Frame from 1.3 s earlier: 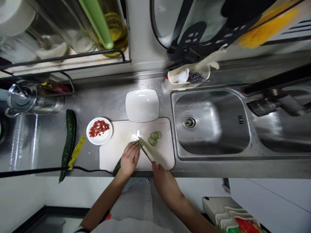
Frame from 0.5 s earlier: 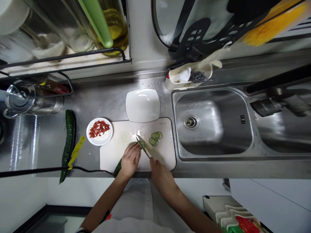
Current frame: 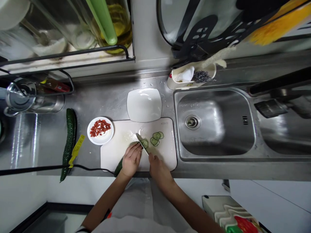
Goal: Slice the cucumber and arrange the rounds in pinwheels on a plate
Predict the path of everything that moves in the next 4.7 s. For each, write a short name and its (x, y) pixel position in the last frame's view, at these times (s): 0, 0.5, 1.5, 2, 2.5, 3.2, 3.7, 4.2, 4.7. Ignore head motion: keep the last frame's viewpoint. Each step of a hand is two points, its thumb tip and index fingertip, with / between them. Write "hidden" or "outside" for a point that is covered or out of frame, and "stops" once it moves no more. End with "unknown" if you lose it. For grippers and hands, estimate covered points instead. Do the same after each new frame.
kitchen knife: (144, 147) (150, 147) (150, 157) (150, 155) (149, 154) (146, 150) (144, 147) (146, 146) (150, 157)
right hand: (155, 162)/(150, 157) (159, 165)/(155, 160) (163, 177)/(157, 172) (163, 175)/(156, 170) (161, 172)/(155, 167) (157, 166)/(152, 162) (154, 161)/(150, 157) (156, 163)/(151, 157) (163, 177)/(156, 171)

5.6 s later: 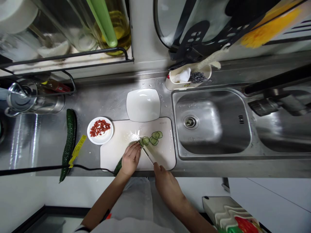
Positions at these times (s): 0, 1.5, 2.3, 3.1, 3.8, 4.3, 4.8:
kitchen knife: (149, 155) (144, 147) (148, 147) (160, 154) (160, 161) (156, 161) (153, 159)
cut cucumber: (126, 156) (126, 156) (126, 156) (125, 158) (125, 158) (127, 157) (107, 156)
left hand: (139, 151)/(142, 146) (139, 151)/(143, 146) (139, 151)/(143, 146) (151, 145)/(151, 142) (151, 139)/(154, 138) (139, 151)/(137, 143) (117, 152)/(117, 143)
right hand: (162, 174)/(155, 169) (155, 162)/(149, 156) (158, 163)/(153, 157) (170, 166)/(161, 152) (179, 178)/(168, 164) (170, 176)/(162, 165) (167, 175)/(159, 165)

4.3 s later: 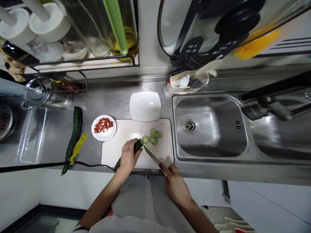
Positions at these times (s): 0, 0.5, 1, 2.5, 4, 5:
cut cucumber: (127, 153) (108, 152) (102, 153) stops
cucumber slice: (146, 139) (146, 139) (146, 139) (139, 146) (140, 146) hidden
left hand: (139, 149)/(138, 140) (118, 149)/(119, 140) (111, 147)/(109, 139) (135, 147)/(136, 149) (136, 146)/(137, 145) (131, 137)/(130, 133)
right hand: (168, 174)/(160, 163) (164, 172)/(157, 163) (166, 173)/(160, 164) (165, 170)/(160, 166) (169, 171)/(161, 165) (173, 177)/(164, 171)

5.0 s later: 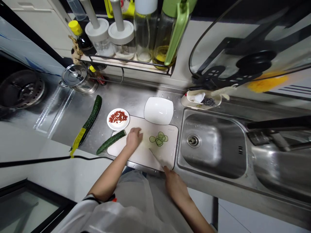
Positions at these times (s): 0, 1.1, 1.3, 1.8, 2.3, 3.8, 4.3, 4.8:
kitchen knife: (159, 160) (158, 160) (158, 157) (155, 154) (154, 153) (159, 160) stops
cucumber slice: (152, 138) (151, 141) (147, 143) (146, 142) (146, 142) (133, 131) stops
left hand: (140, 134)/(140, 130) (148, 139)/(150, 139) (144, 141)/(146, 141) (142, 141)/(144, 140) (142, 141)/(144, 140) (132, 130)/(131, 131) (156, 139)/(156, 138) (160, 139)/(160, 141)
right hand: (172, 179)/(164, 172) (173, 178)/(165, 172) (170, 174)/(163, 169) (163, 167)/(159, 162) (163, 167)/(158, 162) (171, 179)/(163, 172) stops

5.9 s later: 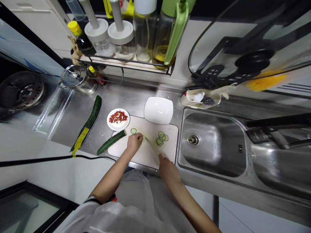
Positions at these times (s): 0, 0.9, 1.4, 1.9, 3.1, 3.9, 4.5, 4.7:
kitchen knife: (154, 149) (152, 148) (151, 147) (155, 154) (158, 156) (157, 155) (156, 153) (154, 150)
cucumber slice: (145, 138) (144, 138) (144, 138) hidden (134, 131) stops
cucumber slice: hidden hidden hidden hidden hidden (159, 136) (144, 140) (145, 140)
left hand: (141, 138)/(143, 138) (140, 137)/(142, 137) (141, 137)/(142, 137) (135, 133)/(135, 133) (159, 134)/(160, 134) (157, 135)/(158, 134) (142, 139)/(143, 139) (141, 139)/(143, 139)
right hand: (165, 164)/(160, 159) (161, 161)/(156, 155) (160, 159)/(156, 156) (168, 171)/(161, 164) (167, 170)/(161, 164) (167, 170)/(161, 164) (168, 170)/(161, 165) (165, 166)/(159, 161)

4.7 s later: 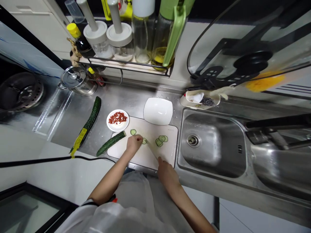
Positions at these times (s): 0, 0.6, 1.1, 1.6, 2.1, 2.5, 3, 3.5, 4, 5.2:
kitchen knife: (154, 151) (152, 150) (152, 149) (156, 157) (156, 157) (157, 158) (158, 158) (157, 158) (156, 156) (151, 150)
cucumber slice: (144, 141) (144, 141) (144, 141) (137, 135) (135, 133) stops
cucumber slice: hidden hidden hidden hidden hidden hidden hidden (159, 139) (146, 141) (145, 141)
left hand: (141, 140)/(143, 140) (141, 140)/(142, 139) (141, 140)/(142, 139) (135, 135)/(136, 135) (139, 134)/(140, 130) (160, 139)/(159, 135) (162, 142)/(162, 141) (158, 139)/(159, 138) (143, 140)/(144, 140) (141, 140)/(143, 140)
right hand: (164, 167)/(159, 162) (162, 164)/(157, 159) (161, 163)/(157, 160) (168, 173)/(162, 167) (167, 173)/(161, 168) (167, 174)/(161, 169) (168, 174)/(162, 169) (167, 173)/(162, 168) (168, 173)/(162, 169) (159, 163)/(156, 155)

